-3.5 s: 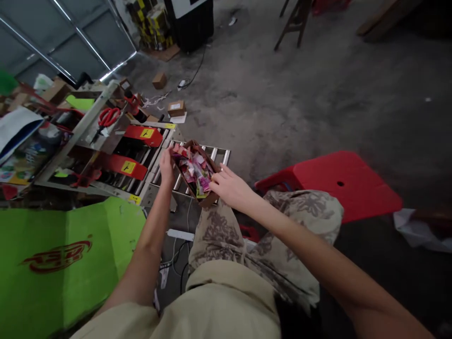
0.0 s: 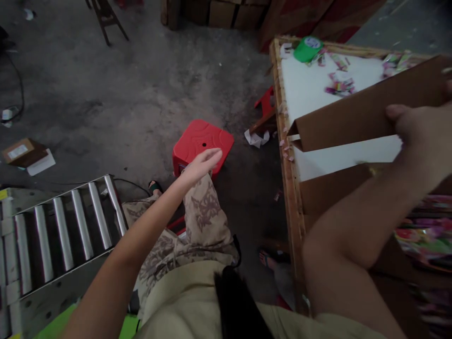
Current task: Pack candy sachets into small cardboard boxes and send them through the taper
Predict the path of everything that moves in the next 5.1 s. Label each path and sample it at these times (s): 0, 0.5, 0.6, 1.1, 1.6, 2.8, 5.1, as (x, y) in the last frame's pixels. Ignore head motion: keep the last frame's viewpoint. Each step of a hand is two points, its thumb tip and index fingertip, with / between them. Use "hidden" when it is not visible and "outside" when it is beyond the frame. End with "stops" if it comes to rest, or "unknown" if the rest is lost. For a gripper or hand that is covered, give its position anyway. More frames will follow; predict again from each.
small cardboard box of candy: hidden (108, 174) (68, 209) (44, 256) (56, 251) (81, 240) hidden

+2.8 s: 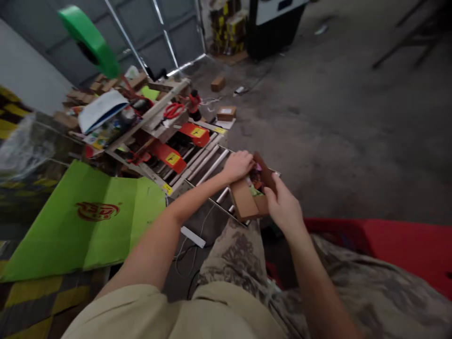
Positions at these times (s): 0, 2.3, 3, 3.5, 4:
small cardboard box of candy: hidden hidden (271, 176) (235, 175) (239, 186)
left hand: (255, 164)/(252, 165) (426, 253)/(421, 236) unknown

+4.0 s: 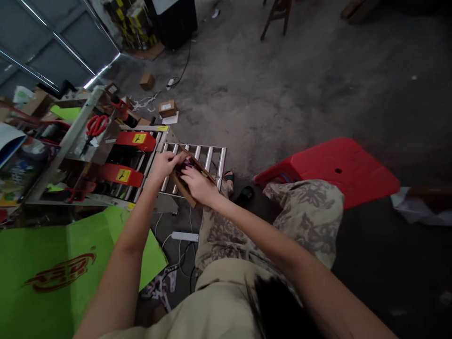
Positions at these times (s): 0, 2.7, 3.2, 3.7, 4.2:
small cardboard box of candy: hidden hidden (226, 155) (189, 168) (192, 175)
left hand: (181, 157)/(178, 165) (434, 156)/(432, 184) unknown

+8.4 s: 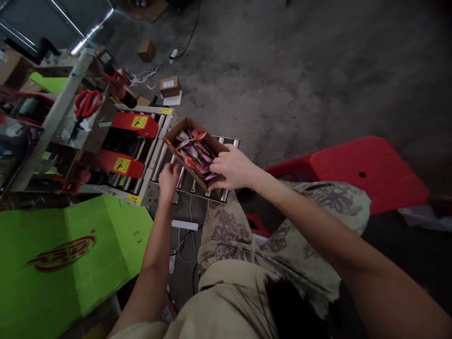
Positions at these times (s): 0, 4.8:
left hand: (178, 161)/(176, 162) (158, 151)/(164, 141)
right hand: (208, 190)/(214, 173) (193, 168)/(191, 170)

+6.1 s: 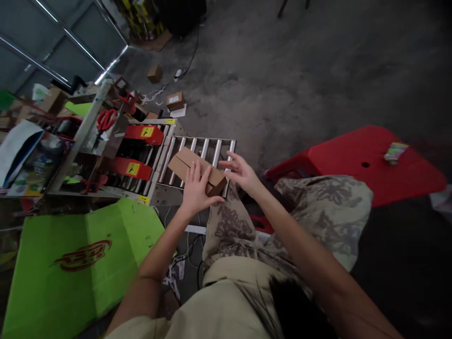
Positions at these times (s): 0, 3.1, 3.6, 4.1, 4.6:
small cardboard box of candy: hidden (198, 163) (196, 162) (207, 165) (201, 167)
green and pink candy sachet: (395, 152) hidden (195, 159) hidden hidden
left hand: (224, 194)/(212, 168) (177, 147)/(169, 141) (179, 149)/(169, 140) (186, 151)/(185, 155) (197, 143)/(192, 135)
right hand: (221, 174)/(221, 152) (361, 142)/(352, 150) (204, 173)/(199, 174) (199, 173)/(194, 160) (208, 163)/(194, 151)

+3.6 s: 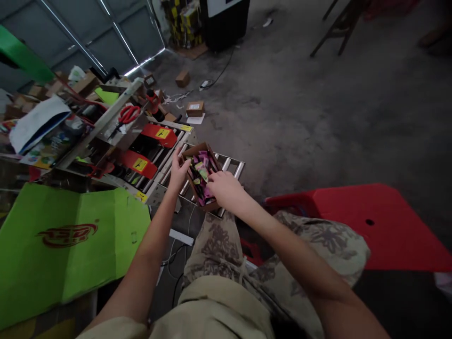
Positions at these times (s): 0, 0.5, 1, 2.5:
small cardboard box of candy: (203, 175) (212, 179) (207, 181) hidden
left hand: (190, 157)/(183, 146) (196, 162)/(194, 165) (208, 155)/(205, 146) (226, 186)/(220, 164)
right hand: (208, 189)/(203, 187) (202, 184)/(201, 171) (215, 180)/(205, 165) (450, 281)/outside

